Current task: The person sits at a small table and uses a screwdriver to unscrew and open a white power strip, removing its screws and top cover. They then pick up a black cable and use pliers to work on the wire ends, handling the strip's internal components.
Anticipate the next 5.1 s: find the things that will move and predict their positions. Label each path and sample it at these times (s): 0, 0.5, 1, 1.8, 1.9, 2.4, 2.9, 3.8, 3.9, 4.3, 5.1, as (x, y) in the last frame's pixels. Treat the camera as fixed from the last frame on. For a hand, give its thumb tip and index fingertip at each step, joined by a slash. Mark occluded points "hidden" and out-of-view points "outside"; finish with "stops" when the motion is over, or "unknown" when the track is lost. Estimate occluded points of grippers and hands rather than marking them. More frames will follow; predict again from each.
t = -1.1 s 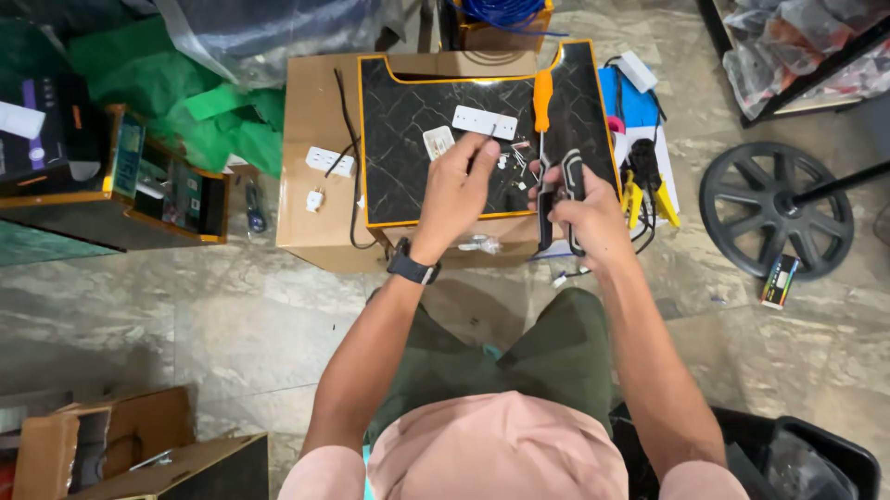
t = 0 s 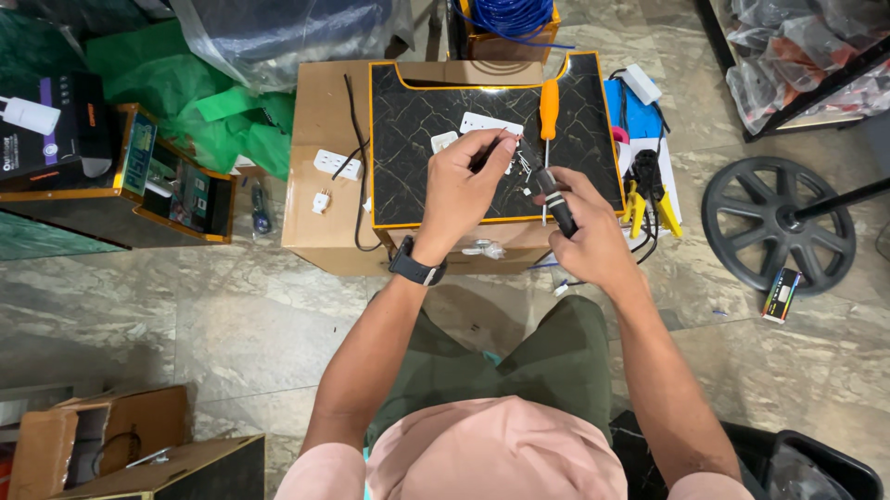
pliers with black and grey handles: (549, 192) (549, 193) (547, 189) (585, 178) (587, 178) (573, 157) (588, 164) stops
black cable: (483, 156) (483, 158) (464, 237) (452, 242) (453, 241) (464, 237) (469, 244) (482, 235) stops
left hand: (509, 144)/(512, 135) (512, 146)/(510, 140) (530, 168)/(487, 168) (499, 165)/(503, 147) (493, 165)/(499, 145) (471, 169)/(471, 155) (497, 184)/(497, 170) (511, 179)/(511, 171) (510, 179)/(511, 172) (511, 182)/(506, 159) (511, 180)/(513, 174)
right hand: (563, 234)/(541, 202) (558, 227)/(553, 216) (557, 228)/(551, 222) (583, 207)/(585, 189) (588, 203)/(594, 185) (569, 176)/(577, 161) (527, 194)/(527, 191) (523, 162)/(518, 159) (522, 163)/(516, 162) (524, 164)/(519, 165) (520, 170)/(519, 171)

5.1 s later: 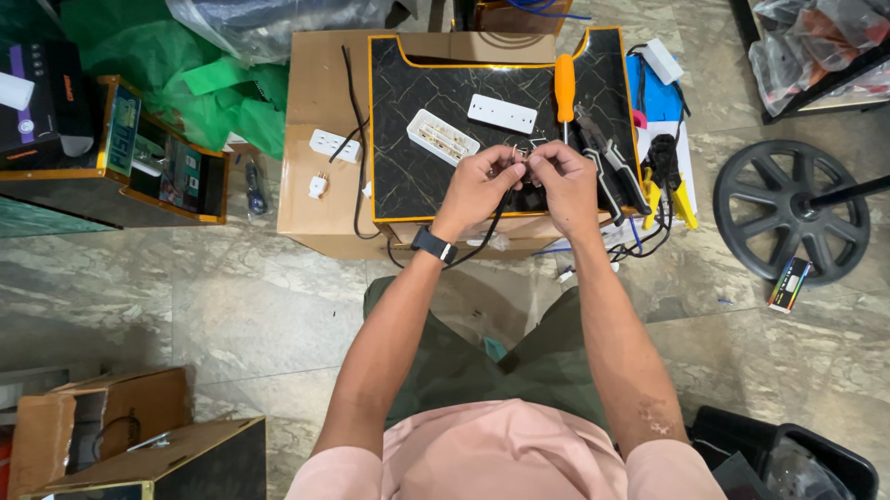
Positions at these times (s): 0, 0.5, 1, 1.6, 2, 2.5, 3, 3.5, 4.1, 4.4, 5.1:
black cable: (491, 228) (492, 226) (485, 227) (488, 225) (486, 226) (493, 229) (504, 241) (425, 260) (396, 268) stops
left hand: (521, 169)/(524, 162) (518, 163)/(520, 160) (518, 165)/(522, 157) (521, 166)/(523, 158) (523, 168)/(519, 160) (532, 193)/(522, 189) (536, 209)/(526, 204) (548, 221)/(524, 220) (540, 210)/(520, 213) (536, 213)/(525, 215) (537, 173)/(528, 153)
right hand: (532, 158)/(530, 159) (534, 156)/(530, 152) (539, 155)/(540, 149) (531, 162)/(538, 140) (532, 165)/(533, 156) (543, 196)/(544, 185) (569, 228)/(556, 211) (565, 222)/(568, 219) (566, 216)/(572, 214) (551, 216)/(556, 225) (573, 159)/(584, 175)

